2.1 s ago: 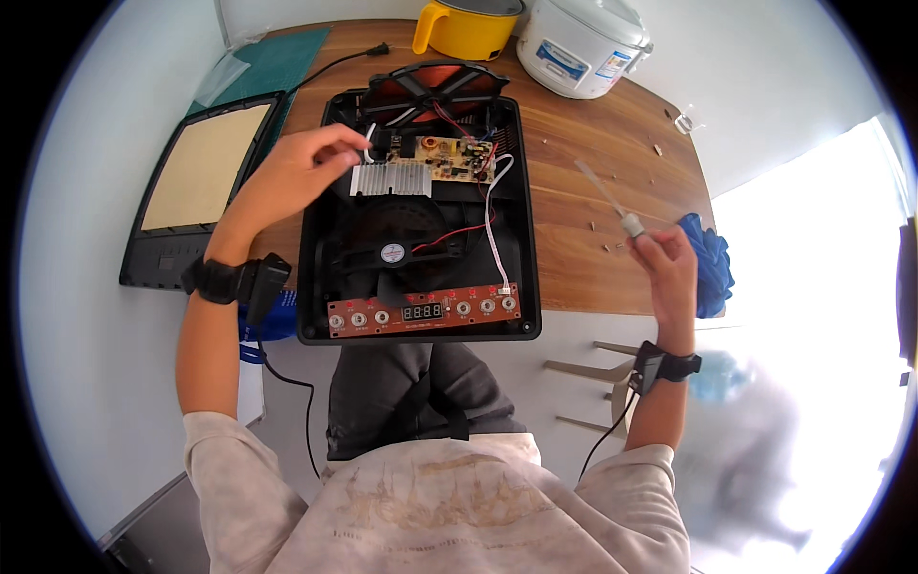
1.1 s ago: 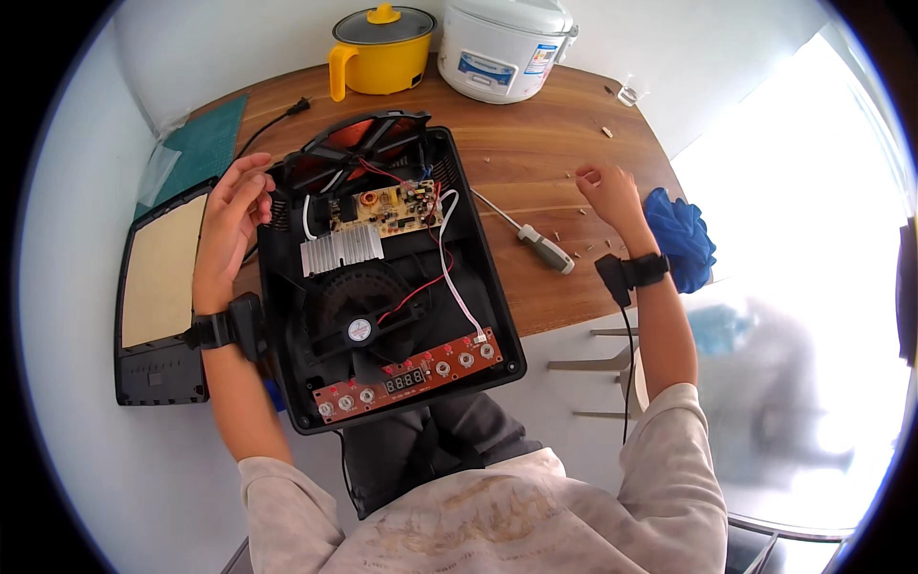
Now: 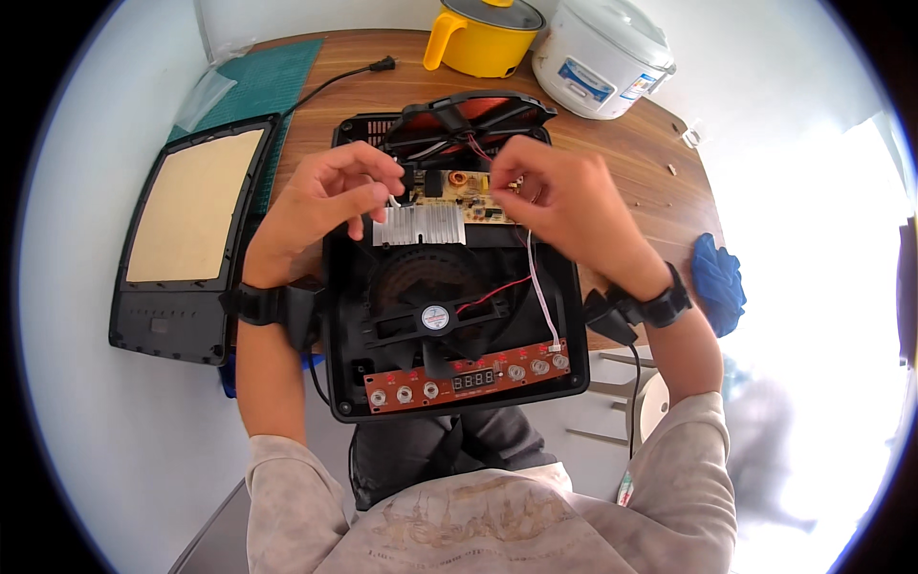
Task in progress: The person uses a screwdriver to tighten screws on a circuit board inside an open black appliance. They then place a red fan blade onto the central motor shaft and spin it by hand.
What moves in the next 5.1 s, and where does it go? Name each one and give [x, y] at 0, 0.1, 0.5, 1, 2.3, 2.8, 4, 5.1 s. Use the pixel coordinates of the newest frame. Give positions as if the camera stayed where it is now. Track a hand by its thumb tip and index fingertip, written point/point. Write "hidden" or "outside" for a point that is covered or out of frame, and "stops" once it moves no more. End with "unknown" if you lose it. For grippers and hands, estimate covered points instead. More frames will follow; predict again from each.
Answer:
gray-handled screwdriver: hidden hidden hidden hidden [608, 279] [584, 351] [603, 360] [587, 351]
small metal screw: [514, 184] [469, 196] [439, 198] [406, 200] [410, 322] [464, 348] [479, 345] [456, 340]
left hand: [382, 193]/[394, 177] [397, 200]/[404, 187] [407, 201]/[404, 194] [406, 207]/[400, 192] [403, 325]/[412, 302] [446, 346]/[451, 333] [471, 352]/[466, 333] [449, 348]/[444, 335]
right hand: [501, 195]/[507, 181] [464, 205]/[455, 189] [417, 199]/[410, 178] [494, 197]/[490, 178] [622, 321]/[640, 292] [599, 385]/[623, 370] [619, 390]/[637, 379] [605, 401]/[620, 364]

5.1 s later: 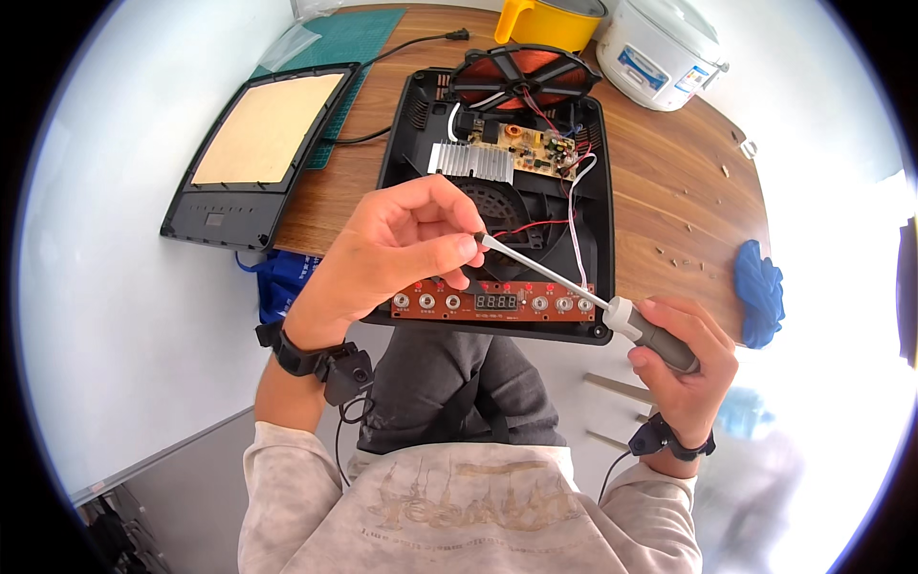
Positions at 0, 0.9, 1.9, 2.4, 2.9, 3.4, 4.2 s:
gray-handled screwdriver: [615, 311] [590, 129] [554, 124] [553, 126] [551, 126] stops
small metal screw: [479, 238] [483, 104] [475, 118] stops
left hand: [471, 242]/[469, 233] [456, 82]/[471, 30] [484, 82]/[496, 69] stops
right hand: [625, 353]/[643, 309] [620, 161]/[625, 124] [580, 140]/[575, 114] [579, 140]/[576, 116] [578, 140]/[572, 116] [574, 138]/[570, 115] [568, 137]/[566, 116]

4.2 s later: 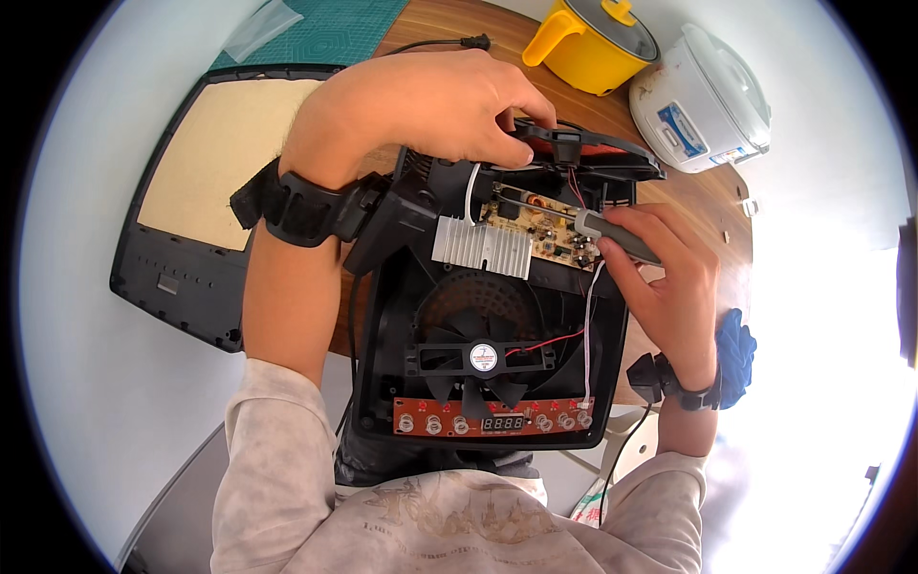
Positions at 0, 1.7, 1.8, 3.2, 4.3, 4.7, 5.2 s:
gray-handled screwdriver: [584, 221] [601, 234] [601, 234] [640, 235] [645, 226] stops
small metal screw: [496, 197] hidden hidden [523, 175] [522, 157] stops
left hand: [520, 155]/[529, 122] [524, 155]/[530, 120] [523, 155]/[529, 121] [506, 173]/[503, 154] [512, 156]/[504, 154] [510, 156]/[499, 152] [509, 154]/[496, 150]
right hand: [608, 245]/[613, 220] [631, 238]/[637, 228] [630, 241]/[638, 228] [678, 237]/[664, 230] [667, 253]/[674, 234] stops

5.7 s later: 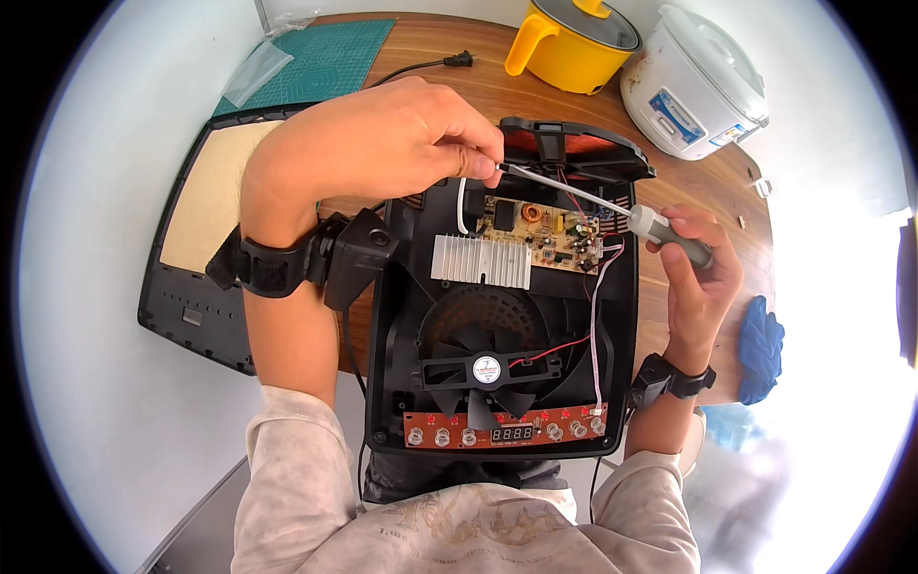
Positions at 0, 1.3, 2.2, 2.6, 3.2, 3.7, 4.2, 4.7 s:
gray-handled screwdriver: [637, 218] [611, 228] [580, 218] [574, 219] [569, 217] [581, 210] stops
small metal screw: [499, 166] [502, 211] [490, 205] [488, 210] [487, 211] hidden hidden hidden
left hand: [480, 163]/[477, 162] [486, 165]/[500, 151] stops
right hand: [659, 247]/[669, 226] [647, 253]/[647, 229] [611, 238]/[611, 216] [608, 239]/[606, 217] [600, 231]/[598, 209] [612, 208]/[619, 196] stops

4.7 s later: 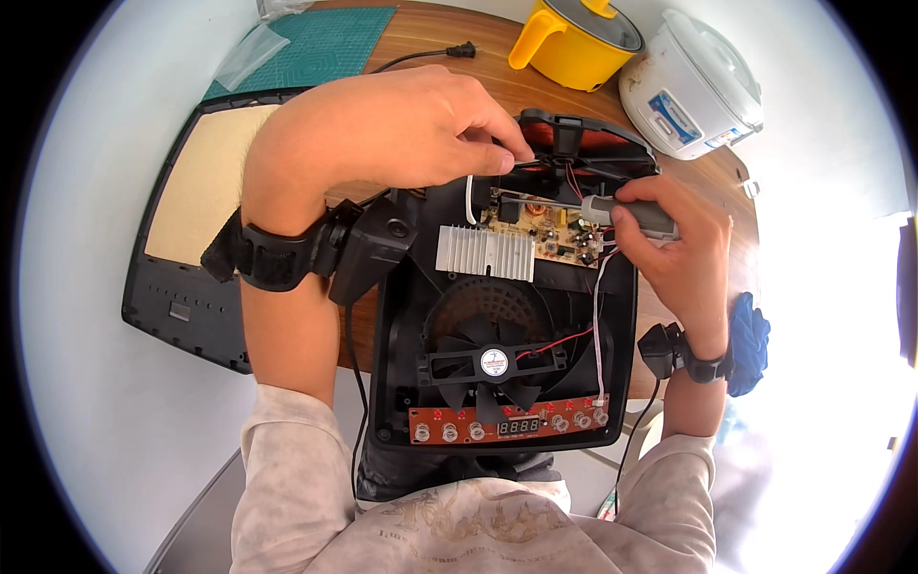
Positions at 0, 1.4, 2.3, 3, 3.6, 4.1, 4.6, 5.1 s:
gray-handled screwdriver: [590, 208] [642, 218] [632, 215] [635, 240] [633, 225] [593, 200] [579, 191] [578, 190]
small metal screw: hidden [499, 155] [491, 151] [507, 165] [530, 209] hidden hidden hidden
left hand: [507, 161]/[514, 145] [490, 155]/[486, 153] [492, 152]/[484, 157] [487, 164]/[496, 155] [467, 178]/[501, 141] [470, 197]/[507, 144] [462, 211]/[509, 145] [457, 222]/[506, 149]
right hand: [622, 212]/[629, 197] [668, 248]/[683, 228] [653, 254]/[668, 232] [656, 277]/[671, 256] [659, 238]/[678, 220] [617, 200]/[632, 188] [606, 188]/[619, 173] [599, 183]/[612, 168]

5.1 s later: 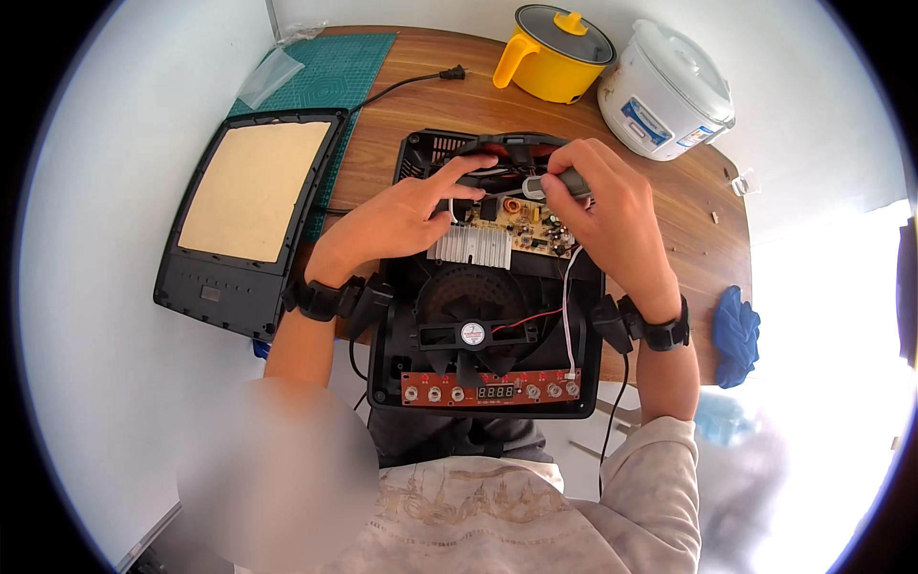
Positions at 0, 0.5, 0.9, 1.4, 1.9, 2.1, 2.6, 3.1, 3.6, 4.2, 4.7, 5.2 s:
gray-handled screwdriver: [532, 188] [531, 187] [529, 186] [526, 188] [524, 188] [524, 188] [519, 187] [509, 179] [502, 177] [508, 164] [504, 179] [513, 188]
round copper coil in black spoked frame: [519, 151] [520, 151] [520, 152] [517, 151] [518, 150] [518, 151] [510, 148] [490, 146] [485, 145] [487, 143] [494, 145] [509, 149]
right hand: [550, 182]/[559, 168] [546, 182]/[556, 170] [543, 183]/[554, 170] [540, 183]/[553, 172] [537, 186]/[549, 174] [537, 186]/[548, 177] [538, 190]/[542, 168] [509, 181]/[521, 151] [495, 173]/[517, 140] [497, 164]/[525, 133] [491, 188]/[523, 157] [514, 186]/[541, 163]

